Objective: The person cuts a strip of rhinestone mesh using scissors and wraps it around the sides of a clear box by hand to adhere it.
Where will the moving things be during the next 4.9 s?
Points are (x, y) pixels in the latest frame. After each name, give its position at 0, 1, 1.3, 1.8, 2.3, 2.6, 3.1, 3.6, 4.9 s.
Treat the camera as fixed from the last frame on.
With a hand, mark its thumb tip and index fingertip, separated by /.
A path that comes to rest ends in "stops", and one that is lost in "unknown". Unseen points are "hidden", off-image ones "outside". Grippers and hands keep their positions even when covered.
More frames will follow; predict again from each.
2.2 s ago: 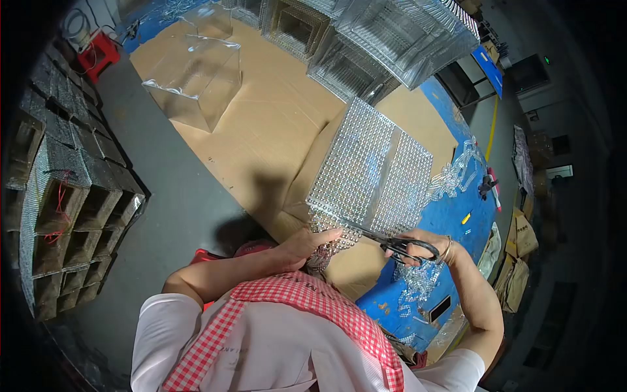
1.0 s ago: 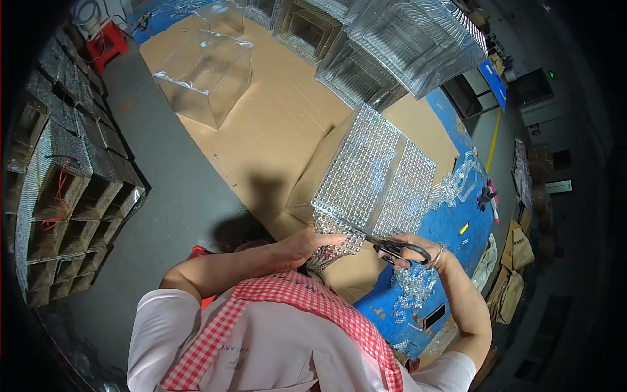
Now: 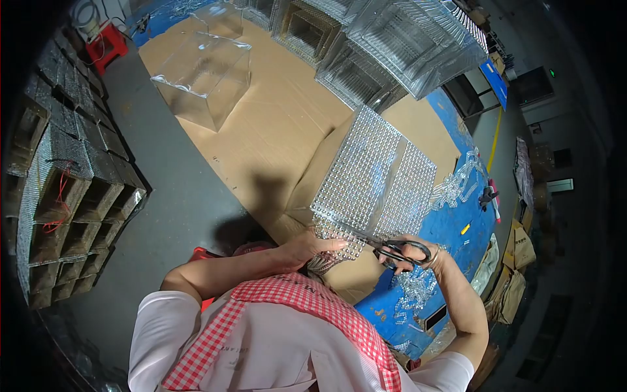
black scissors: (378, 244) (372, 241) (371, 239) (369, 239) (363, 236) (364, 237) (369, 236) (368, 235) (359, 235)
rhinestone mesh strip: (333, 248) (318, 248) (319, 248) (317, 247) stops
left hand: (343, 244)/(349, 231) (332, 230)/(338, 231) (334, 232)/(336, 232) (325, 225)/(329, 230) (323, 224)/(327, 229) (323, 225)/(326, 230) (328, 227)/(333, 228) (328, 225)/(331, 229) (313, 219)/(319, 227)
right hand: (406, 249)/(382, 260) (407, 245)/(375, 256) (399, 245)/(374, 254) (394, 250)/(374, 256) (393, 244)/(365, 251) (392, 240)/(368, 252) (393, 245)/(372, 249) (391, 253)/(372, 247) (379, 239)/(362, 248)

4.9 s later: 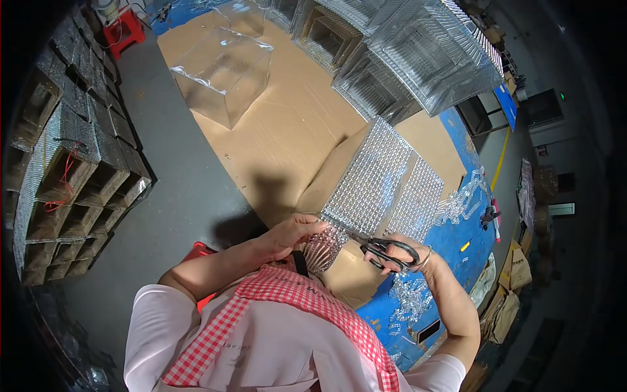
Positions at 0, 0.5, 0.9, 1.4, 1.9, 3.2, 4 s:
black scissors: (366, 244) (364, 242) (364, 243) (363, 264) (356, 295) hidden (359, 294)
rhinestone mesh strip: (322, 250) (322, 248) (321, 249) (314, 257) (327, 277) (314, 265) (309, 258)
left hand: (323, 225)/(328, 234) (325, 225)/(331, 234) (323, 225)/(330, 233) (319, 236)/(327, 236) (348, 256)/(355, 236) (319, 233)/(338, 217) (320, 223)/(329, 213)
right hand: (387, 250)/(368, 257) (388, 248)/(365, 254) (379, 249)/(366, 257) (360, 284)/(367, 266) (348, 301)/(354, 303) (377, 253)/(369, 241) (344, 232)/(340, 219)

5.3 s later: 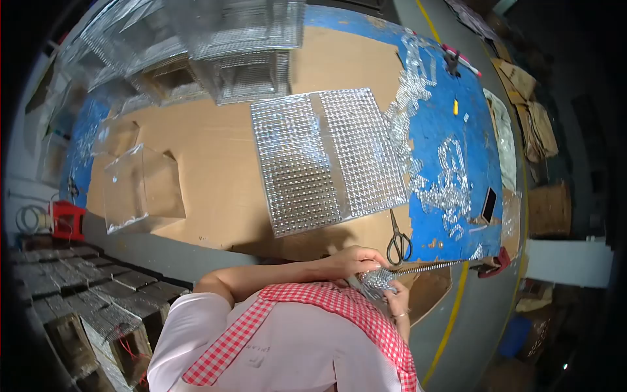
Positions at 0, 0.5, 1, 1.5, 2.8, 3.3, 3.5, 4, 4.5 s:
rhinestone mesh strip: (375, 282) (379, 292) (450, 324) (474, 297) (391, 273) (366, 288) (318, 290) (333, 243) (389, 254)
left hand: (375, 268)/(383, 268) (379, 280)/(384, 280) (402, 288)/(405, 280) (392, 243)/(396, 230) (375, 274)/(373, 257) (388, 301)/(387, 285) (297, 371)/(291, 340) outside outside
right hand: (382, 289)/(383, 286) (377, 316)/(380, 312) (460, 329)/(469, 320) (469, 279)/(469, 267) (386, 266)/(403, 234) (391, 284)/(393, 274) (386, 284)/(388, 277) (417, 276)/(417, 273) (379, 272)/(384, 254)

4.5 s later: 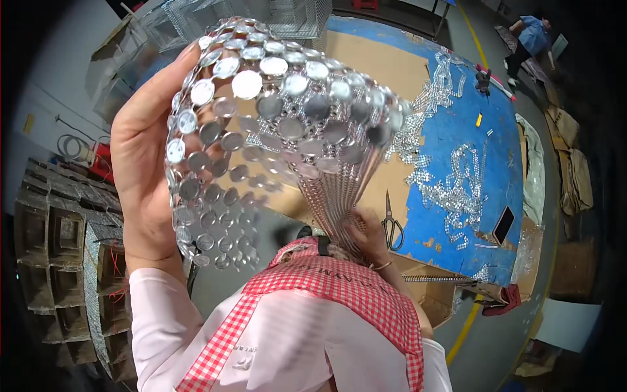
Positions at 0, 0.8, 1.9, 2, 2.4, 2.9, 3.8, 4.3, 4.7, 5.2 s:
rhinestone mesh strip: (299, 122) (289, 230) (326, 215) (311, 219) (325, 201) (334, 191) (343, 187) stops
left hand: (163, 79)/(203, 36) (284, 230)/(300, 190) (294, 194)/(301, 191) (294, 193)/(299, 192) (286, 182)/(292, 178) (299, 167)/(300, 167) (300, 168)/(302, 168) stops
right hand: (346, 227)/(355, 210) (293, 229)/(303, 229) (348, 231)/(350, 226) (353, 241)/(353, 235) (362, 212)/(366, 212) (375, 203)/(379, 207) (380, 196)/(384, 198) stops

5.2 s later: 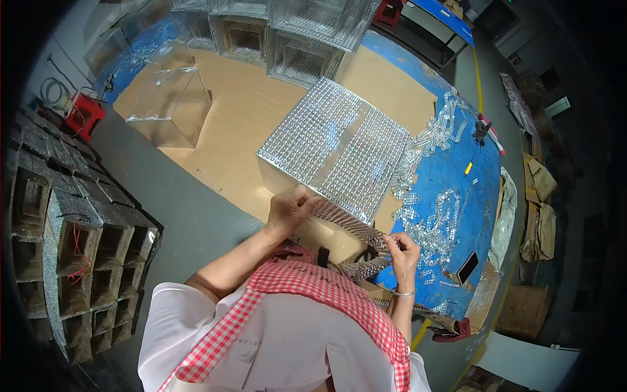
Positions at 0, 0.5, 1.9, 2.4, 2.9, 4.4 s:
left hand: (317, 200)/(312, 200) (307, 204)/(304, 203) (323, 231)/(334, 219) (328, 242)/(340, 229) (320, 233)/(333, 220) (309, 206)/(304, 202)
right hand: (387, 238)/(388, 241) (387, 236)/(388, 240) (380, 236)/(389, 237) (375, 236)/(384, 236) (378, 233)/(384, 227) (382, 231)/(386, 225)

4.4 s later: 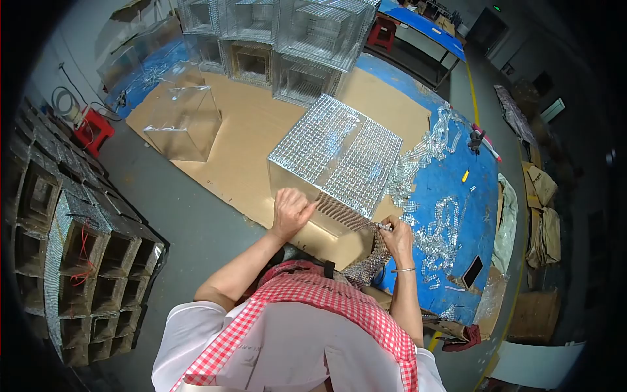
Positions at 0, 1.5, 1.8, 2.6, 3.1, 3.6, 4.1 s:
clear box with rhinestone-covered top: (334, 165) (334, 165) (334, 165) (334, 165) (338, 161) (340, 176) (332, 173)
rhinestone mesh strip: (357, 221) (353, 220) (353, 219) (363, 225) (374, 239) (344, 261) (369, 249)
left hand: (314, 204)/(310, 200) (312, 207)/(308, 205) (312, 207)/(309, 204) (314, 217)/(302, 221) (369, 226)/(373, 218) (320, 246)/(321, 244) (304, 238)/(311, 236)
right hand: (383, 229)/(387, 224) (383, 228)/(386, 223) (382, 229)/(387, 222) (384, 228)/(388, 223) (374, 253)/(377, 248) (363, 300)/(362, 303) (387, 237)/(383, 236)

